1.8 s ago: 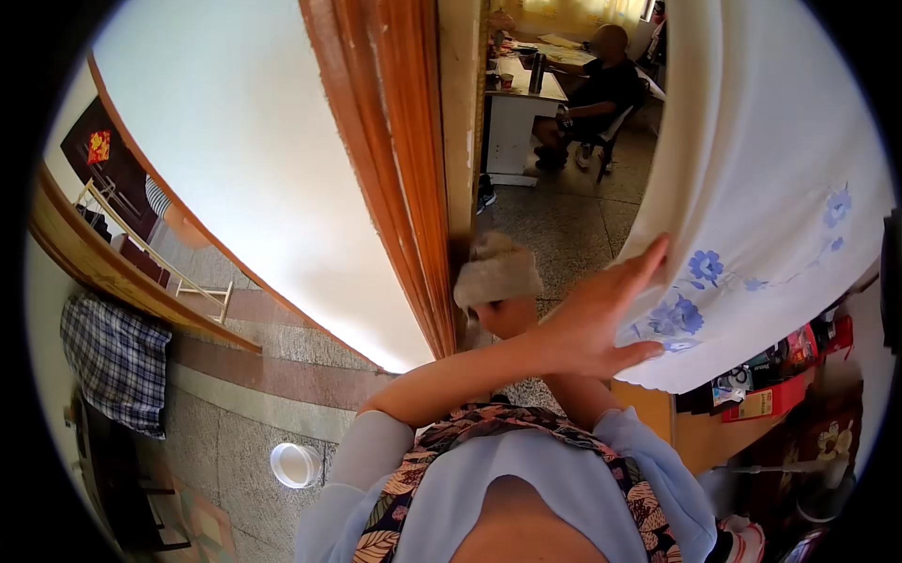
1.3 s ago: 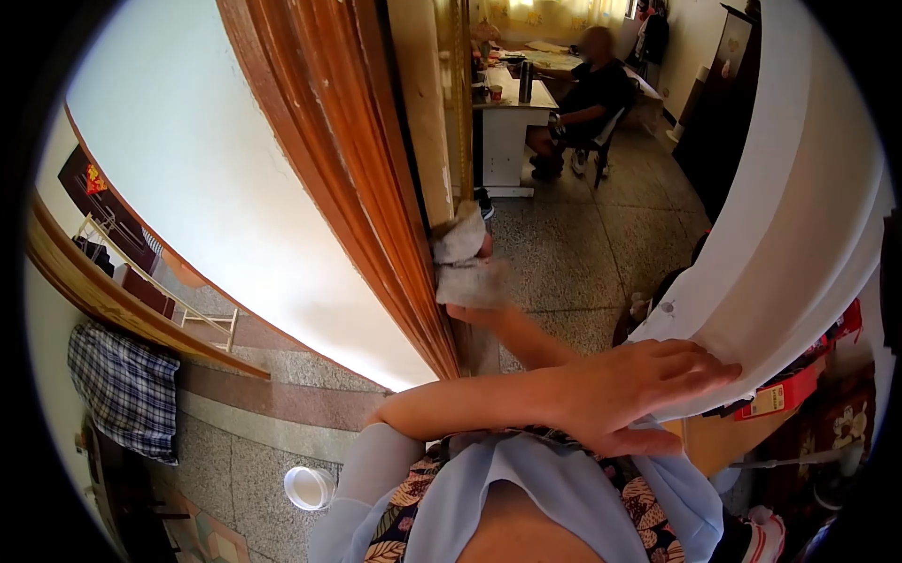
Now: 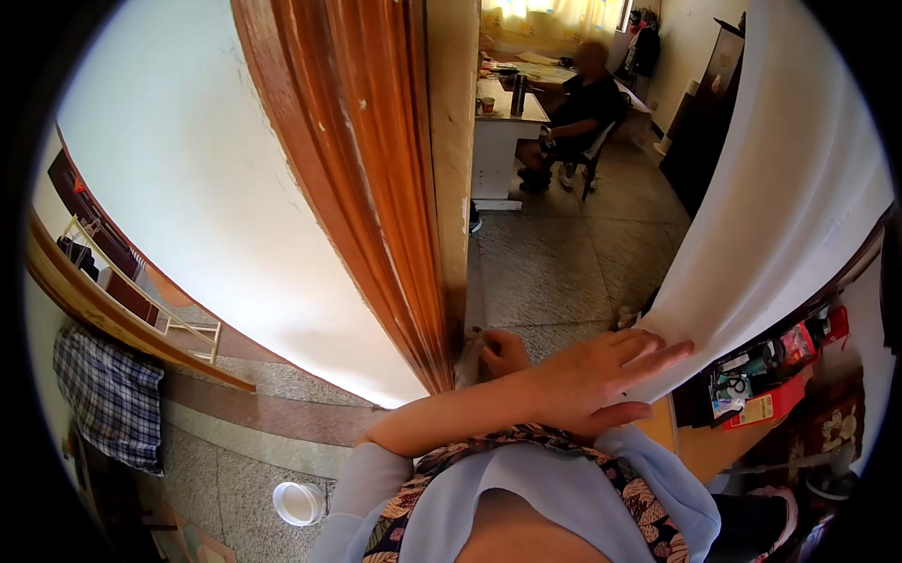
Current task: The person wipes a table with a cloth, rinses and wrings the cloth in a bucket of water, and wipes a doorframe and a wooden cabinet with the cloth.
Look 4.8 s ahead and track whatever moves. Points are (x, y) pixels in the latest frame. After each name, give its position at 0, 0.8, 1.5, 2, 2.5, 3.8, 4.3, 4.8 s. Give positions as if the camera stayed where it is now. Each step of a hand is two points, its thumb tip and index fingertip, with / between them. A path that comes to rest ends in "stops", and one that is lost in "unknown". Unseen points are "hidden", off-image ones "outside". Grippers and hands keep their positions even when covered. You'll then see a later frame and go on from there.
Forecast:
gray-brown cleaning cloth: (469, 359) (618, 322) (720, 354) (810, 430) (756, 269) (850, 190) (856, 199) (861, 208)
white curtain with blue flowers: (789, 197) (746, 260) (767, 295) (825, 371) (743, 323) stops
left hand: (643, 415)/(685, 342) (451, 286)/(430, 273) (451, 271)/(419, 251) (456, 267)/(419, 260) (574, 206)/(559, 180) (648, 171)/(652, 155) unknown
right hand: (484, 347)/(485, 333) (656, 298)/(642, 285) (768, 358)/(761, 342) (817, 417)/(818, 421) (772, 267)/(780, 266) (859, 187)/(868, 169) unknown

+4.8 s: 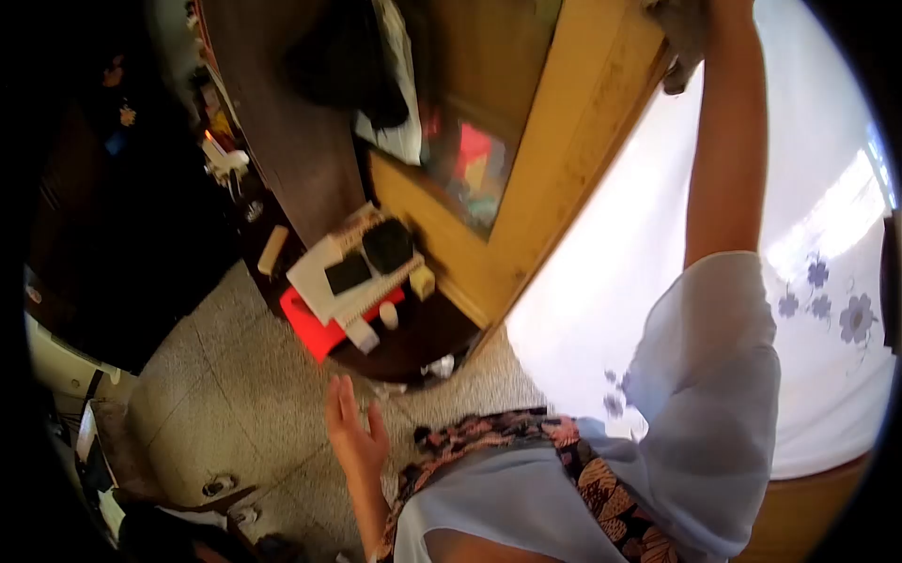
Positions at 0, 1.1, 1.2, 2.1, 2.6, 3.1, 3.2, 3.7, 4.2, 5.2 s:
gray-brown cleaning cloth: (679, 35) (523, 308) (536, 285) (466, 382) (432, 323) (448, 318) (446, 316) (469, 322) (456, 312) (406, 331)
left hand: (370, 404)/(345, 377) (424, 445)/(411, 422) (427, 448)/(413, 426) (475, 389)/(464, 366) (446, 327)/(422, 308) (452, 337)/(450, 315) (450, 333)/(445, 311) (467, 335)/(472, 317) (453, 326)/(451, 303) (406, 346)/(399, 325)

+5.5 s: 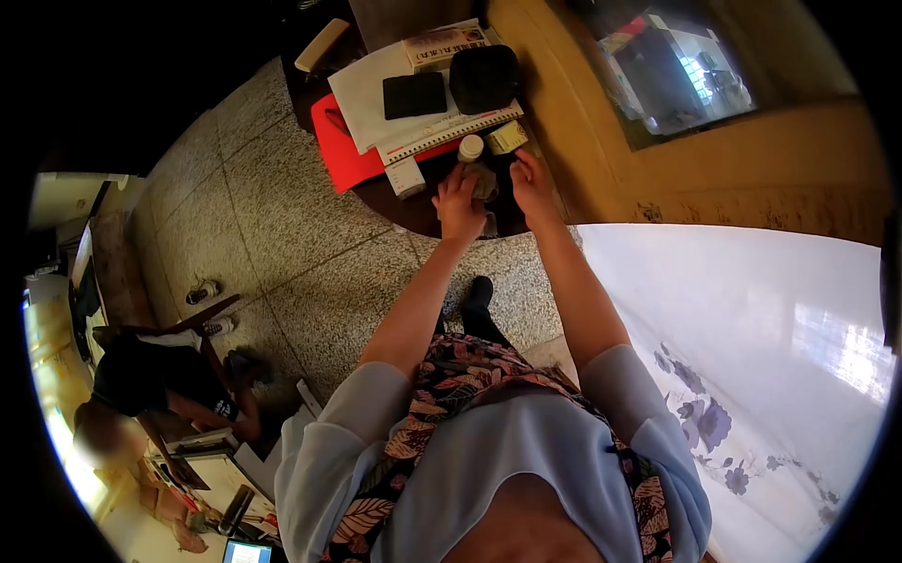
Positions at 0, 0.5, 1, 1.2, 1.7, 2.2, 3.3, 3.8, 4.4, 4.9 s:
gray-brown cleaning cloth: (479, 184) (416, 229) (414, 187) (428, 185) (509, 188) (486, 231) (529, 241) (724, 220) (706, 273) hidden
small white box: (404, 176) (404, 176) (453, 155) stops
left hand: (470, 200)/(478, 173) (414, 248)/(410, 221) (415, 206)/(407, 179) (430, 210)/(426, 181) (505, 207)/(516, 181) (469, 249)/(488, 228) (513, 261)/(531, 238) (710, 249)/(725, 247) (683, 289)/(710, 286) unknown
right hand: (511, 164)/(513, 154) (426, 198)/(454, 168) (436, 175)/(469, 165) (444, 171)/(472, 160) (540, 273)/(539, 275) (554, 267)/(549, 268) (552, 295)/(547, 299) (578, 311)/(570, 315) (582, 310)/(575, 314) (576, 286)/(568, 291)

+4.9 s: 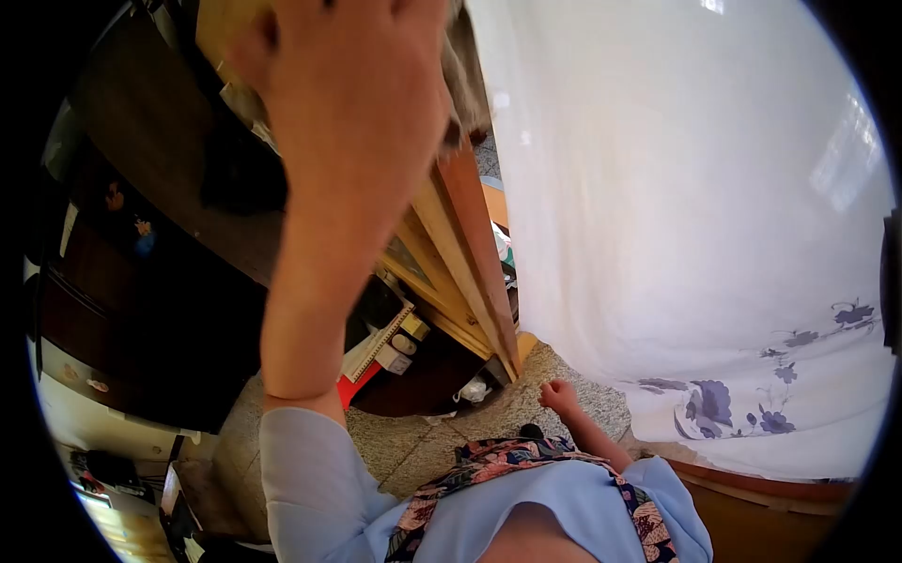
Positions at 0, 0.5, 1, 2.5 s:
gray-brown cleaning cloth: (459, 77) (507, 331) (513, 344) (492, 426)
left hand: (419, 22)/outside (513, 343)/(523, 328) (495, 382)/(483, 347) (484, 436)/(490, 398)
right hand: (542, 386)/(542, 394) (550, 390)/(544, 393) (514, 353)/(528, 325) (494, 440)/(504, 410)

